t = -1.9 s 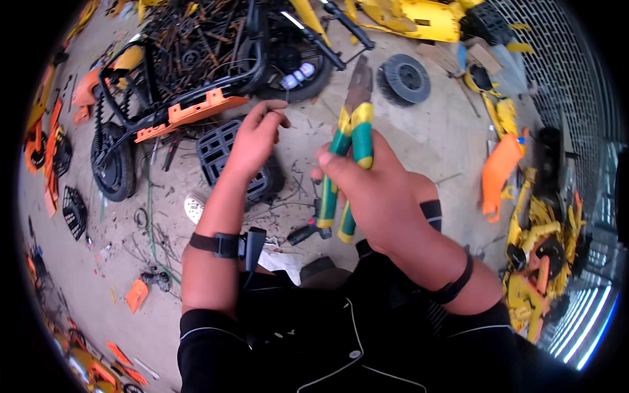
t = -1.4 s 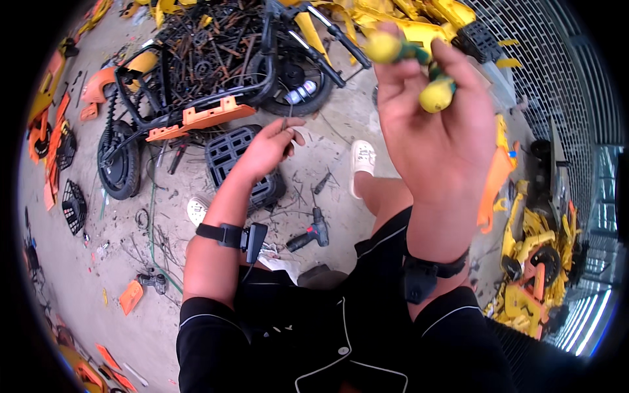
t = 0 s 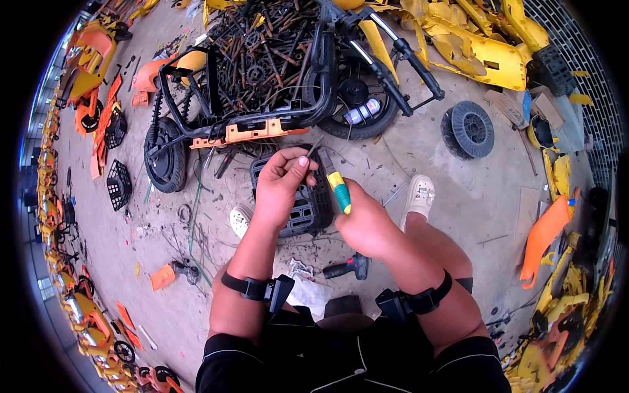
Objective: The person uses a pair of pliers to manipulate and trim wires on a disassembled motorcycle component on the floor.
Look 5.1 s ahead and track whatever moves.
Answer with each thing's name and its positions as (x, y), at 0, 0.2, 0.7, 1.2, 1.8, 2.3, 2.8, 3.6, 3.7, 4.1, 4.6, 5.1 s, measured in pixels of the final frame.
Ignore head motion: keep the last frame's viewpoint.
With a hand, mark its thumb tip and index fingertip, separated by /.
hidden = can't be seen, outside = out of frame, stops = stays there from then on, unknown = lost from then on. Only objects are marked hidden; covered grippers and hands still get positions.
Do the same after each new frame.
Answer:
green and yellow handled pliers: (336, 183) (333, 185) (325, 191) (307, 201) (297, 213) (299, 215) (311, 206) (309, 205) (310, 205) (312, 206) (322, 196) (325, 184)
short dark cable piece: (311, 150) (309, 163) (298, 169) (285, 177) (269, 188) (272, 189) hidden hidden hidden hidden hidden hidden
left hand: (303, 160)/(307, 154) (309, 164)/(310, 162) (303, 172)/(293, 172) (277, 173)/(297, 151) (252, 153)/(290, 173) (253, 153)/(293, 171) (296, 159)/(312, 173) (300, 164)/(313, 181) (301, 165)/(315, 180) (302, 172)/(308, 184) (305, 169)/(320, 176) (305, 167)/(312, 178)
right hand: (342, 216)/(341, 182) (339, 215)/(337, 180) (340, 220)/(335, 188) (307, 231)/(302, 205) (287, 232)/(282, 221) (289, 229)/(285, 227) (300, 225)/(303, 212) (313, 229)/(323, 213) (315, 228)/(324, 213) (319, 231)/(327, 214) (338, 216)/(338, 200) (340, 206)/(339, 184)

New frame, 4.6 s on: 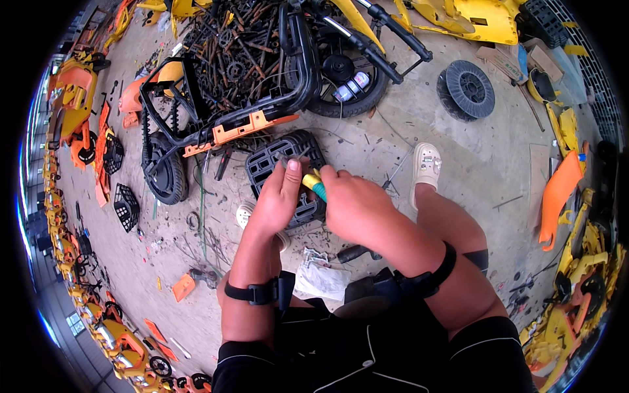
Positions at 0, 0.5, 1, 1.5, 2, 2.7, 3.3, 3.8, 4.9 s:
green and yellow handled pliers: (314, 184) (315, 170) (310, 169) (323, 162) (302, 195) (310, 168) (311, 168) (307, 171) (305, 171)
short dark cable piece: hidden hidden hidden hidden (258, 165) (260, 165) (266, 169) (275, 172) (268, 172)
left hand: (290, 158)/(310, 163) (289, 156)/(300, 166) (278, 159)/(283, 173) (266, 157)/(278, 153) (268, 154)/(278, 147) (281, 151)/(285, 153) (287, 159)/(286, 156) (288, 163)/(286, 162) (279, 164)/(275, 161)
right hand: (335, 202)/(333, 185) (334, 191)/(330, 168) (329, 194)/(317, 175) (335, 192)/(315, 173) (319, 227)/(284, 205) (328, 195)/(314, 155) (329, 194)/(317, 157) (324, 198)/(316, 160) (308, 193)/(305, 160)

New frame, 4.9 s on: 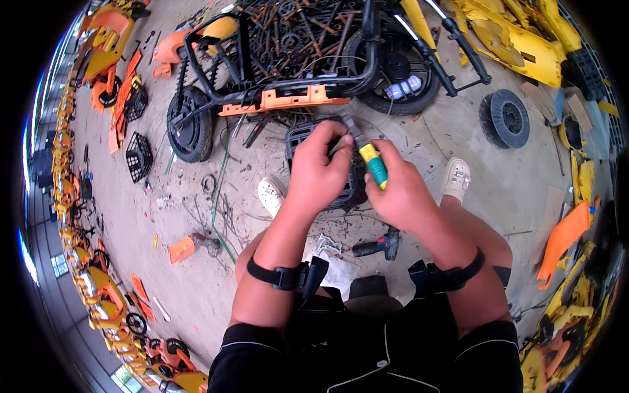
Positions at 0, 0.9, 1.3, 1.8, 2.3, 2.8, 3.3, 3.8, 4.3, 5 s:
green and yellow handled pliers: (371, 156) (434, 134) (393, 158) (377, 168) (374, 165) (391, 147) (384, 156) (376, 162) stops
left hand: (348, 142)/(344, 138) (351, 158)/(347, 158) (346, 145)/(349, 147) (356, 147)/(354, 147) (353, 149)/(349, 153) (350, 147)/(347, 150) (351, 142)/(349, 145) (354, 146)/(351, 150) (351, 150)/(347, 153) (350, 145)/(348, 149)
right hand: (370, 179)/(373, 145) (415, 158)/(417, 131) (393, 182)/(382, 157) (383, 196)/(371, 167) (383, 194)/(375, 161) (388, 178)/(384, 148) (391, 184)/(387, 146) (385, 189)/(376, 152) stops

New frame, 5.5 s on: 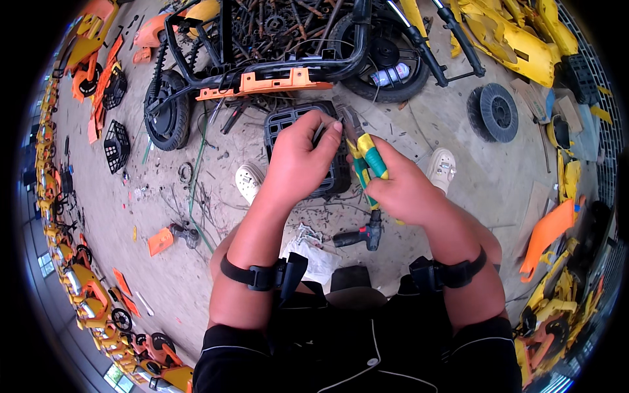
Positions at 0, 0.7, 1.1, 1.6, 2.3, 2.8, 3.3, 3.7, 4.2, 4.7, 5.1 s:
green and yellow handled pliers: (363, 151) (361, 151) (361, 149) (359, 150) (367, 155) (385, 144) (364, 156) (360, 156) (359, 154) (367, 152) (372, 151)
short dark cable piece: (318, 133) (319, 130) (320, 130) (315, 130) (326, 132) (312, 133) (313, 131) (319, 132) (318, 133) (323, 132) (333, 127)
left hand: (338, 128)/(334, 133) (332, 126)/(324, 132) (333, 126)/(327, 132) (329, 126)/(325, 130) (321, 137)/(318, 137) (332, 132)/(337, 138) (336, 125)/(339, 133) (338, 126)/(338, 136) (338, 129)/(334, 136) (342, 130)/(335, 139) (351, 130)/(348, 141)
right hand: (372, 186)/(357, 146) (370, 183)/(356, 139) (368, 181)/(358, 137) (352, 176)/(355, 140) (376, 175)/(381, 144) (381, 169)/(370, 140) (367, 189)/(352, 154) (364, 190)/(352, 150) (364, 184)/(351, 149) (375, 178)/(364, 147) (379, 178)/(368, 147)

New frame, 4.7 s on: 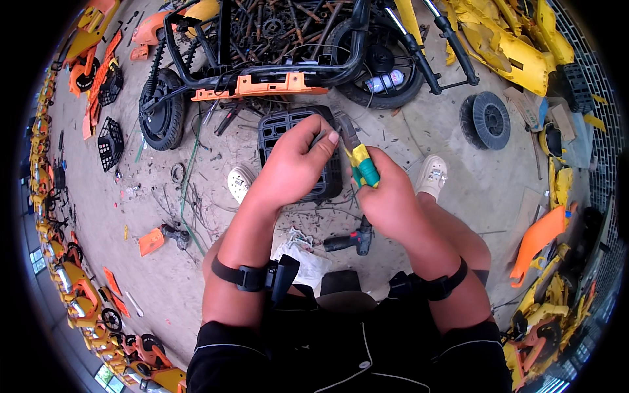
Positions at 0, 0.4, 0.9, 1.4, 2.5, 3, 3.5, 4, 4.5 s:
green and yellow handled pliers: (360, 158) (365, 157) (439, 121) (370, 154) (364, 158) (403, 125) (373, 145) (371, 148) (367, 152)
short dark cable piece: (317, 138) (328, 133) (334, 171) (309, 141) (312, 135) (311, 141) (306, 137) stops
left hand: (336, 136)/(329, 145) (344, 136)/(342, 147) (355, 171)/(350, 177) (340, 138)/(339, 139) (337, 139)/(335, 144) (332, 143)/(331, 146) (329, 138)/(334, 134) (330, 131)/(332, 128) (334, 136)/(335, 135)
right hand: (367, 183)/(357, 153) (371, 183)/(361, 153) (420, 145)/(417, 122) (371, 184)/(361, 150) (374, 183)/(360, 153) (395, 153)/(393, 127) (376, 173)/(369, 140) (377, 177)/(370, 140) (379, 181)/(363, 146)

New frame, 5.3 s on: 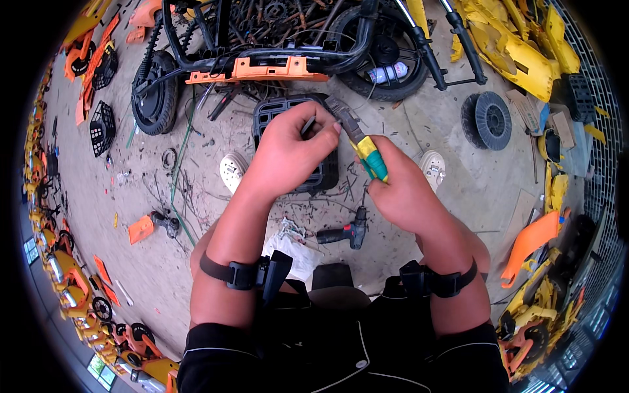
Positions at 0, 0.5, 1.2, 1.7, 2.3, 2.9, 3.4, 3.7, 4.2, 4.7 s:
green and yellow handled pliers: (366, 148) (365, 149) (363, 149) (366, 146) (418, 121) (395, 134) (407, 127) (402, 135) (396, 136) (355, 152)
short dark cable piece: (309, 125) (308, 125) (309, 125) (310, 123) (317, 137) (309, 120) (331, 127) (321, 105) (315, 97) (326, 89)
left hand: (337, 131)/(328, 137) (333, 135)/(328, 137) (333, 134)/(328, 138) (337, 129)/(326, 136) (346, 142)/(342, 142) (342, 121)/(339, 115) (357, 130)/(356, 114) (339, 114)/(341, 97) (325, 106)/(328, 89) (321, 111)/(325, 103)
right hand: (380, 179)/(366, 144) (375, 179)/(368, 140) (375, 180)/(370, 146) (375, 173)/(371, 145) (412, 148)/(409, 125) (398, 164)/(398, 130) (407, 157)/(408, 124) (396, 164)/(391, 132) (387, 161)/(375, 134) (359, 183)/(349, 164)

